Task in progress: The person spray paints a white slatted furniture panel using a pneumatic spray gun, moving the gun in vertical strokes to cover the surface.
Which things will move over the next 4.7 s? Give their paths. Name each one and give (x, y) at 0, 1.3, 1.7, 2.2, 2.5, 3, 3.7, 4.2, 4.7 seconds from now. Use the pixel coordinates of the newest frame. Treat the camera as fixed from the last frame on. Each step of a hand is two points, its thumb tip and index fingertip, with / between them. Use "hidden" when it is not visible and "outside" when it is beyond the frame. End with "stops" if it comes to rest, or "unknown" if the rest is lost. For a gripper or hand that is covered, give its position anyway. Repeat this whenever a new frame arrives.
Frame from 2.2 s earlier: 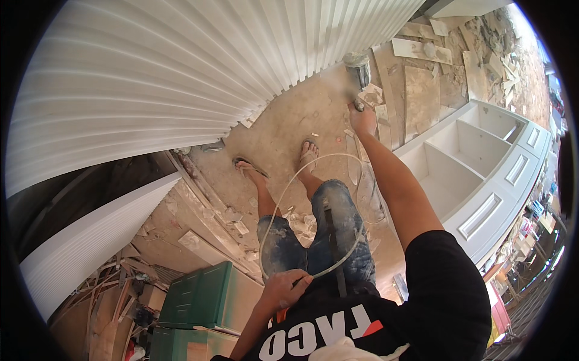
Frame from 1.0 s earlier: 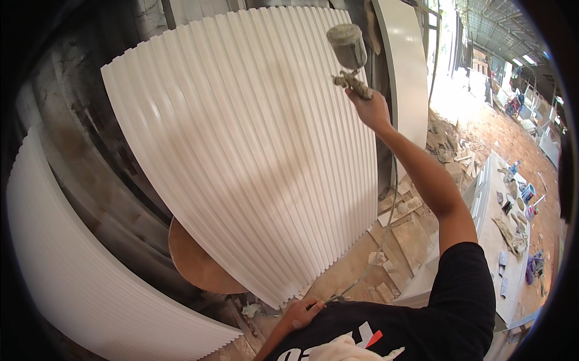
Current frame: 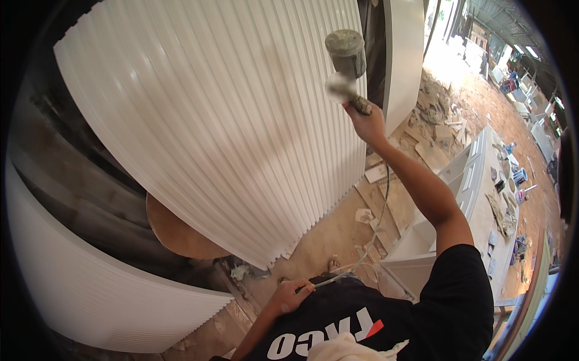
paint-crusted spray gun with cup: (347, 85) (341, 212) (341, 197) (344, 108) (347, 30) outside (347, 104) (372, 53) (350, 161)
thin pale air hose: (364, 257) (363, 285) (356, 289) (347, 281) (344, 273) (338, 260) (362, 303) (328, 298) (378, 282)
left hand: (313, 287)/(311, 288) (346, 297)/(345, 303) (333, 303)/(331, 307) (301, 298)/(300, 297) (291, 293)/(292, 291) (285, 290)/(288, 290) (290, 301)/(289, 297) (307, 301)/(306, 302) (350, 304)/(348, 307)
right hand: (344, 104)/(349, 103) (340, 219)/(346, 223) (339, 206)/(344, 208) (341, 125)/(349, 127) (340, 49)/(351, 67) outside/(339, 15) (341, 125)/(350, 127) (352, 60)/(357, 69) (350, 171)/(356, 178)

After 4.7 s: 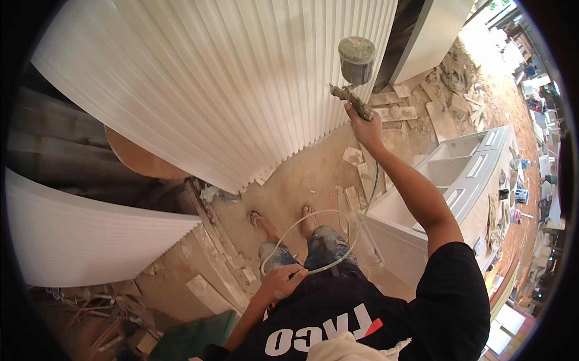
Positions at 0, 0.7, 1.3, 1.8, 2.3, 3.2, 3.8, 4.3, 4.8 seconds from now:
paint-crusted spray gun with cup: (349, 91) (329, 151) (338, 127) (384, 77) (335, 125) (323, 149) (349, 54) hidden hidden
thin pale air hose: (344, 257) (340, 257) (339, 257) (326, 253) (350, 247) (352, 249) (368, 242) (388, 237) (430, 203)
left hand: (305, 271)/(303, 272) (318, 274)/(317, 279) (311, 275)/(309, 277) (301, 272)/(299, 273) (326, 266)/(324, 270) (328, 268)/(327, 272) (322, 262)/(317, 260) (320, 252)/(316, 247) (325, 244)/(324, 241)
right hand: (346, 104)/(352, 114) (326, 158)/(332, 163) (335, 140)/(339, 141) (373, 94)/(372, 102) (334, 139)/(337, 141) (322, 158)/(327, 158) (352, 74)/(353, 70) outside unknown

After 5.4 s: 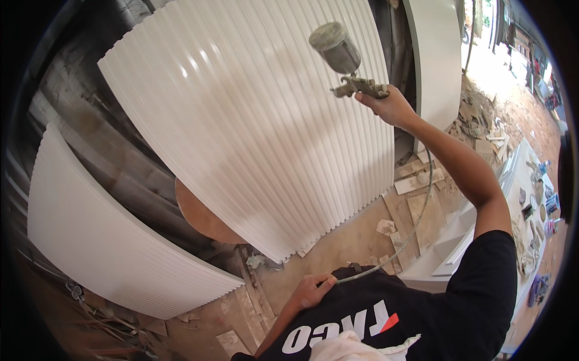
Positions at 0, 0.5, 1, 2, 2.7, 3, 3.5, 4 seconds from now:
paint-crusted spray gun with cup: (351, 81) (374, 55) (376, 144) (373, 174) (370, 165) (371, 200) (367, 208) (362, 201)
thin pale air hose: (398, 253) (391, 250) (397, 275) (391, 277) (375, 266) (376, 281) (374, 281) (351, 279)
left hand: (333, 280)/(332, 281) (341, 283)/(340, 284) (348, 287)/(347, 288) (353, 289)/(351, 294) (356, 288)/(355, 291) (353, 294)/(353, 299) (352, 296)/(352, 301) (338, 300)/(338, 304)
right hand: (357, 96)/(368, 104) (374, 69)/(381, 84) (380, 156)/(386, 156) (373, 182)/(377, 183) (369, 175)/(371, 178) (369, 209)/(373, 210) (365, 215)/(369, 216) (357, 212)/(360, 211)

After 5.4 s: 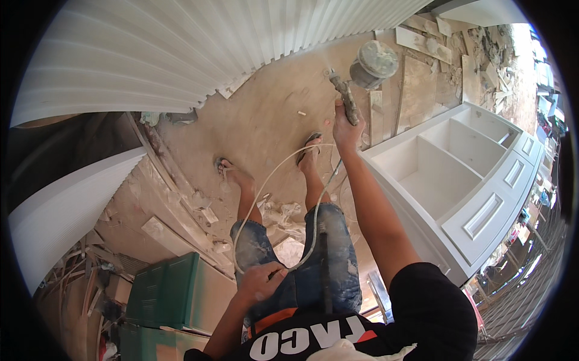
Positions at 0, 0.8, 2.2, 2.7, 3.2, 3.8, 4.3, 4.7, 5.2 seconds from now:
thin pale air hose: (312, 248) (310, 277) hidden hidden hidden hidden hidden outside outside
left hand: (285, 272)/(282, 271) (273, 293)/(270, 288) outside outside outside outside outside outside outside/(217, 360)

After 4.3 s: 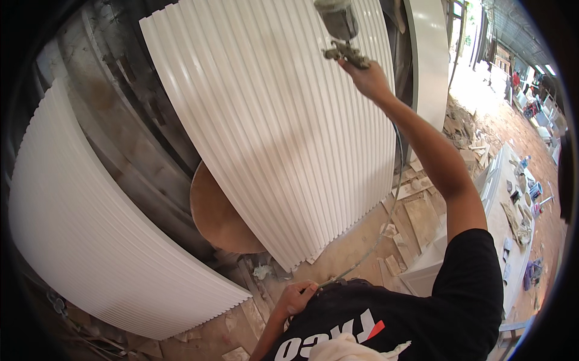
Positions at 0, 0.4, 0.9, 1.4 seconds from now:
paint-crusted spray gun with cup: (344, 48) (356, 140) (359, 151) (353, 196)
thin pale air hose: (378, 240) (378, 292) (365, 303) (368, 298)
left hand: (316, 285)/(316, 288) (318, 307)/(316, 308) (323, 320)/(321, 321) (343, 322)/(341, 324)
right hand: (339, 62)/(350, 73) (353, 154)/(364, 162) (356, 166)/(362, 170) (351, 206)/(355, 207)

